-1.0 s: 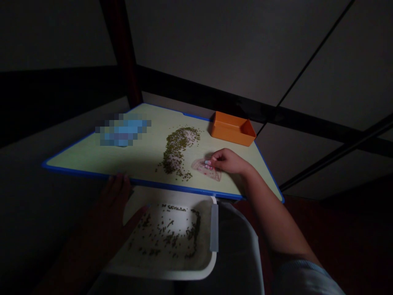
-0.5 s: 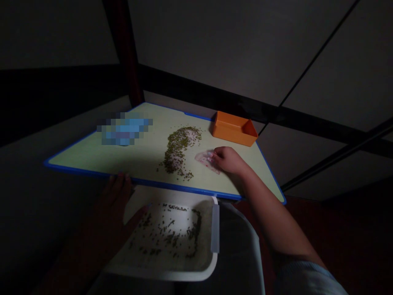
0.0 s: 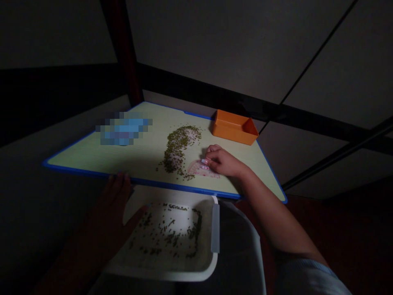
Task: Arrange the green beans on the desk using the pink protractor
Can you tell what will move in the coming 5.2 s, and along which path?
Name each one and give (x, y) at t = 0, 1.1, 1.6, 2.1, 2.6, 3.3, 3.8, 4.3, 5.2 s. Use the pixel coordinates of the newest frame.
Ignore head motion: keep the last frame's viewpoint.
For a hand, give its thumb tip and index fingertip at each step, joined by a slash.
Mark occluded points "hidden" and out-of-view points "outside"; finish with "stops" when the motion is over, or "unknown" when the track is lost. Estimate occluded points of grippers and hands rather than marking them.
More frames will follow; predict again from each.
pink protractor: (203, 170) (214, 180) (211, 174) (213, 180) (215, 180) (212, 181) (209, 181) (212, 177) (208, 180)
right hand: (204, 163)/(210, 168) (211, 175)/(222, 177) (211, 169)/(221, 173) (211, 175)/(221, 177) (214, 175)/(223, 178) (211, 176)/(221, 179) (209, 177)/(219, 179) (211, 172)/(221, 175) (207, 174)/(218, 178)

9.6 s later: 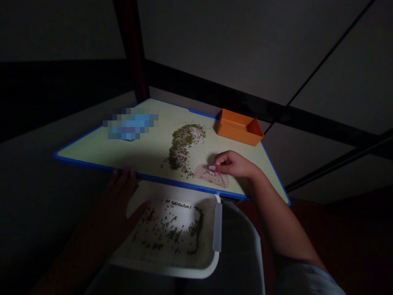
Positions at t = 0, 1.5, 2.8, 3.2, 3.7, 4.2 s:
pink protractor: (211, 176) (206, 178) (200, 178) (197, 173) (191, 169) (192, 166)
right hand: (210, 171)/(218, 175) (206, 173)/(215, 177) (199, 172)/(211, 175) (195, 166)/(210, 169) (191, 162)/(205, 167) (190, 158)/(202, 165)

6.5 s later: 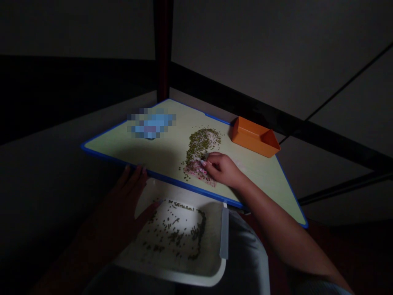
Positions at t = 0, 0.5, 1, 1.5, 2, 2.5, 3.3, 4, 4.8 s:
pink protractor: (201, 173) (196, 172) (202, 174) (201, 172) (200, 171) (200, 168) (200, 167) (200, 166) (190, 163)
white plastic container: (174, 232) (168, 229) (168, 229) (168, 229) (167, 229) stops
left hand: (155, 205)/(146, 173) (137, 195)/(141, 170) (138, 196)/(137, 170) (135, 196)/(138, 170) (134, 197)/(138, 170) (134, 197)/(136, 170) (134, 198)/(137, 171) (134, 198)/(138, 172) (131, 199)/(136, 172)
right hand: (203, 164)/(214, 172) (201, 163)/(210, 172) (205, 165)/(214, 175) (205, 162)/(213, 173) (205, 161)/(213, 171) (204, 159)/(211, 170) (204, 157)/(212, 167) (203, 157)/(210, 167) (193, 155)/(198, 161)

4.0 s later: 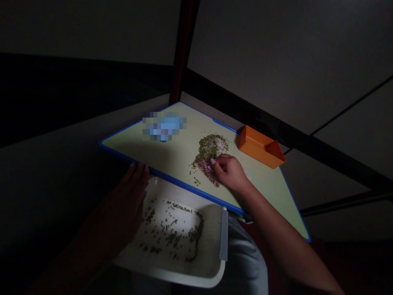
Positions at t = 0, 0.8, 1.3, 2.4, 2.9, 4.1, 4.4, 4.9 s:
pink protractor: (208, 171) (199, 168) (196, 176) (202, 174) (189, 175) (237, 183) (230, 186) (241, 173)
white plastic container: (174, 232) (172, 231) (170, 228) (172, 229) (173, 229) (186, 234) (186, 234) (184, 230)
left hand: (144, 198)/(150, 172) (140, 199)/(149, 172) (133, 198)/(147, 173) (135, 197)/(148, 170) (137, 199)/(150, 171) (156, 199)/(168, 177) (156, 197)/(169, 177) (156, 197)/(165, 173)
right hand: (212, 163)/(219, 173) (202, 159)/(206, 166) (201, 168)/(207, 175) (204, 163)/(210, 173) (191, 165)/(197, 173) (239, 176)/(244, 184) (228, 178)/(240, 185) (246, 167)/(249, 177)

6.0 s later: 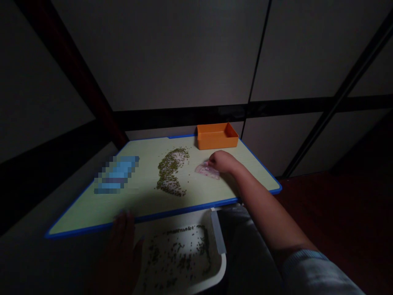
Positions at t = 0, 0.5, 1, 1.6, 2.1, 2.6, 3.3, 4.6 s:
pink protractor: (208, 170) (199, 182) (205, 174) (201, 168) (204, 166) (201, 170) (209, 154) (209, 154)
right hand: (207, 164)/(212, 168) (196, 175)/(205, 181) (205, 168)/(210, 173) (202, 162)/(208, 164) (204, 160)/(209, 164) (200, 163)/(206, 168) (212, 146)/(216, 151) (208, 153)/(210, 154)

